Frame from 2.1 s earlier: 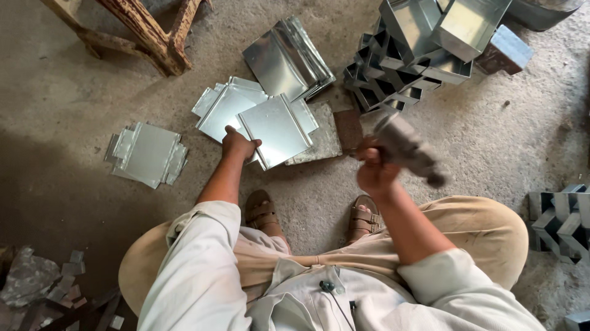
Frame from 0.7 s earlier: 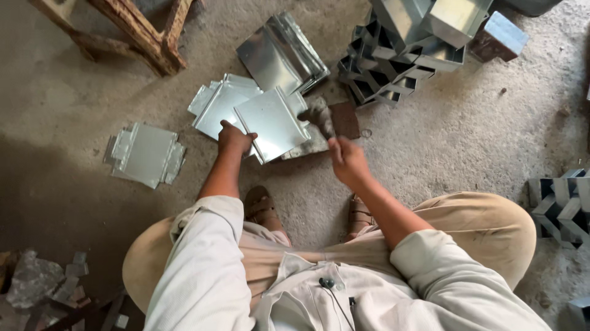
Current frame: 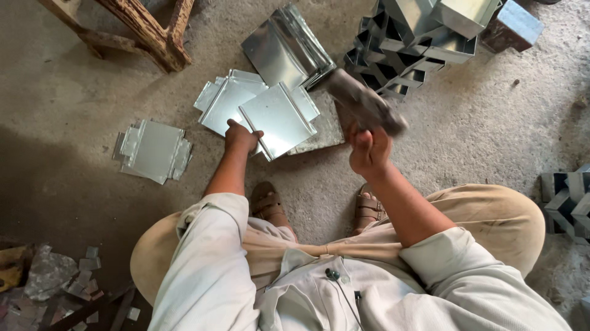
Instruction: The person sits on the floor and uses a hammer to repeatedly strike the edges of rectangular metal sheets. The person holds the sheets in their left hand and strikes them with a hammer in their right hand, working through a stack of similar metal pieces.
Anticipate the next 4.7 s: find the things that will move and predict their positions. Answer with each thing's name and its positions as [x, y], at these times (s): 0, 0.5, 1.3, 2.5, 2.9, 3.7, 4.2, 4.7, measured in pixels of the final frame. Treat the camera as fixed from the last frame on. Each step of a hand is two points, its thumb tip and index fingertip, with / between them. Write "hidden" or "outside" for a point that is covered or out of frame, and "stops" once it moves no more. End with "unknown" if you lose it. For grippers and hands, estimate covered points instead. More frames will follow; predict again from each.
ball-peen hammer: [363, 107] [369, 85] [324, 132] [330, 106] [321, 125] [345, 83] [324, 102] [330, 108]
tabbed metal sheet with small hole: [277, 121] [278, 120] [279, 122] [281, 127] [282, 123] [284, 126] stops
left hand: [262, 134]/[231, 125] [262, 133]/[233, 124] [264, 135]/[235, 126] [266, 138]/[234, 125] [267, 137]/[236, 124] [268, 140]/[239, 127] [268, 140]/[242, 127] [269, 139]/[249, 120]
right hand: [353, 133]/[351, 134] [364, 123]/[357, 128] [333, 138]/[338, 141] [339, 122]/[340, 132] [334, 135]/[337, 137] [347, 115]/[345, 122] [330, 124]/[338, 131] [335, 130]/[342, 132]

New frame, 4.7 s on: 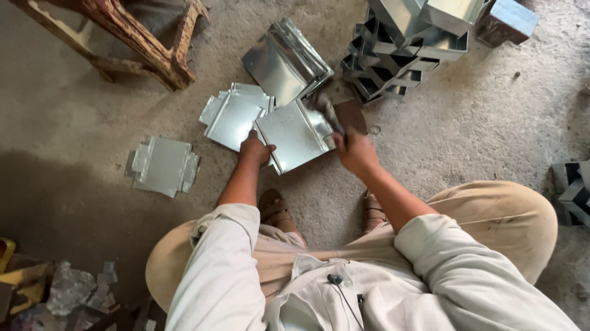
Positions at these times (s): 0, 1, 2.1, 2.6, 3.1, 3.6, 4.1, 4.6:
ball-peen hammer: [330, 114] [322, 129] [345, 119] [385, 129] [422, 84] [381, 61] [362, 64] [325, 101]
left hand: [274, 148]/[253, 131] [274, 150]/[255, 136] [275, 151]/[259, 138] [276, 153]/[257, 134] [277, 153]/[258, 133] [278, 154]/[259, 133] stops
right hand: [336, 135]/[344, 137] [334, 140]/[342, 134] [344, 138]/[347, 133] [351, 132]/[353, 124] [358, 121]/[361, 118] [357, 112]/[362, 113] [357, 110]/[359, 112] [337, 131]/[342, 124]

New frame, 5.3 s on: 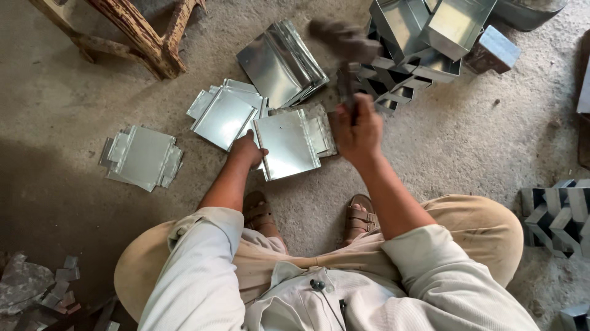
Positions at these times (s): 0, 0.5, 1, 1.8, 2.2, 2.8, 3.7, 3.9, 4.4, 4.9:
ball-peen hammer: [347, 61] [335, 84] [315, 110] [332, 60] [312, 108] [357, 92] [333, 108] [325, 131] stops
tabbed metal sheet with small hole: [287, 144] [285, 146] [284, 148] [285, 145] [282, 142] [277, 137] stops
left hand: [266, 153]/[248, 131] [264, 154]/[246, 130] [264, 154]/[245, 131] [264, 152]/[246, 129] [261, 149]/[247, 126] [259, 143]/[242, 117] [259, 142]/[241, 119] stops
right hand: [345, 113]/[347, 110] [339, 122]/[345, 121] [329, 138]/[334, 132] [331, 109]/[337, 107] [325, 132]/[330, 127] [348, 113]/[351, 105] [338, 133]/[342, 115] [334, 149]/[335, 131] [337, 146]/[338, 128] [337, 145]/[337, 129]

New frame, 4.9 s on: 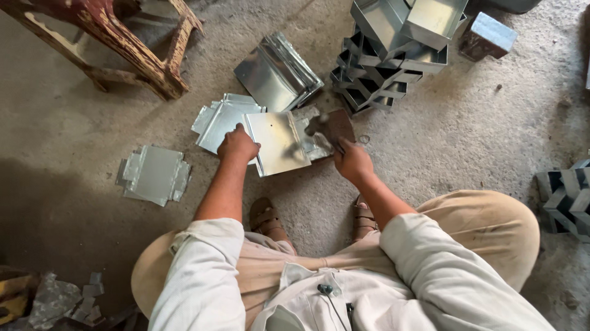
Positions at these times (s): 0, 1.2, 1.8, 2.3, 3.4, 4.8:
ball-peen hammer: [326, 133] [331, 122] [362, 86] [395, 89] [339, 108] [352, 132]
tabbed metal sheet with small hole: [277, 143] [276, 139] [283, 133] [281, 124] [280, 133] [278, 135]
left hand: [259, 146]/[239, 129] [257, 143]/[238, 127] [258, 131]/[247, 120] [260, 142]/[265, 140] [268, 153]/[243, 133] [262, 155]/[246, 125]
right hand: [337, 149]/[337, 134] [342, 147]/[344, 130] [365, 121]/[365, 110] [382, 116]/[384, 105] [347, 133]/[349, 122] [343, 150]/[346, 144]

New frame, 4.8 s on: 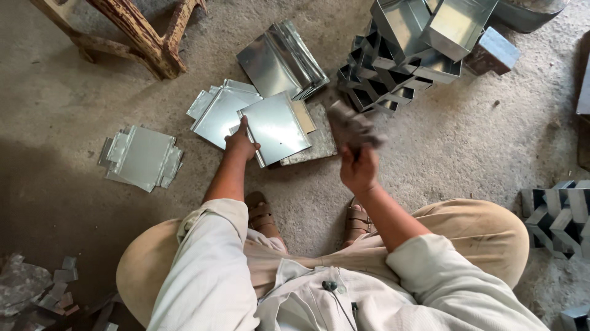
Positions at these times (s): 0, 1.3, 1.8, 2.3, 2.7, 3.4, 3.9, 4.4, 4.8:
ball-peen hammer: [354, 131] [323, 121] [322, 126] [319, 133] [333, 134] [321, 123] [332, 111] [319, 115] [328, 123]
tabbed metal sheet with small hole: [275, 129] [277, 133] [278, 134] [280, 130] [281, 131] [284, 138] [285, 134] [280, 135] [284, 133]
left hand: [258, 148]/[243, 116] [259, 151]/[248, 121] [260, 154]/[248, 123] [260, 152]/[250, 120] [261, 154]/[253, 123] [263, 158]/[259, 128] stops
right hand: [344, 148]/[347, 142] [332, 145]/[337, 141] [331, 148]/[336, 140] [330, 151]/[335, 144] [333, 149]/[337, 140] [330, 145]/[337, 145] [336, 134]/[343, 133] [327, 141]/[333, 137] [331, 140]/[337, 137]

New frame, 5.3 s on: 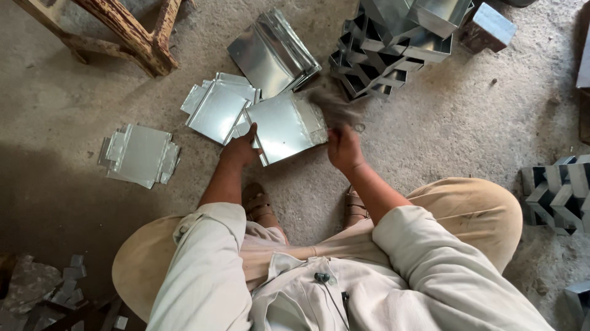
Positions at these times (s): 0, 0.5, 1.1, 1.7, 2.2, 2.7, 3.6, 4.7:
ball-peen hammer: [334, 112] [355, 109] [327, 107] [308, 118] [311, 108] [323, 96] [319, 63] [305, 67]
right hand: [331, 130]/[332, 126] [336, 123]/[338, 122] [327, 128]/[331, 121] [324, 132]/[326, 122] [324, 132]/[330, 119] [323, 126]/[326, 112] [322, 106]/[326, 95] [314, 109]/[318, 97]

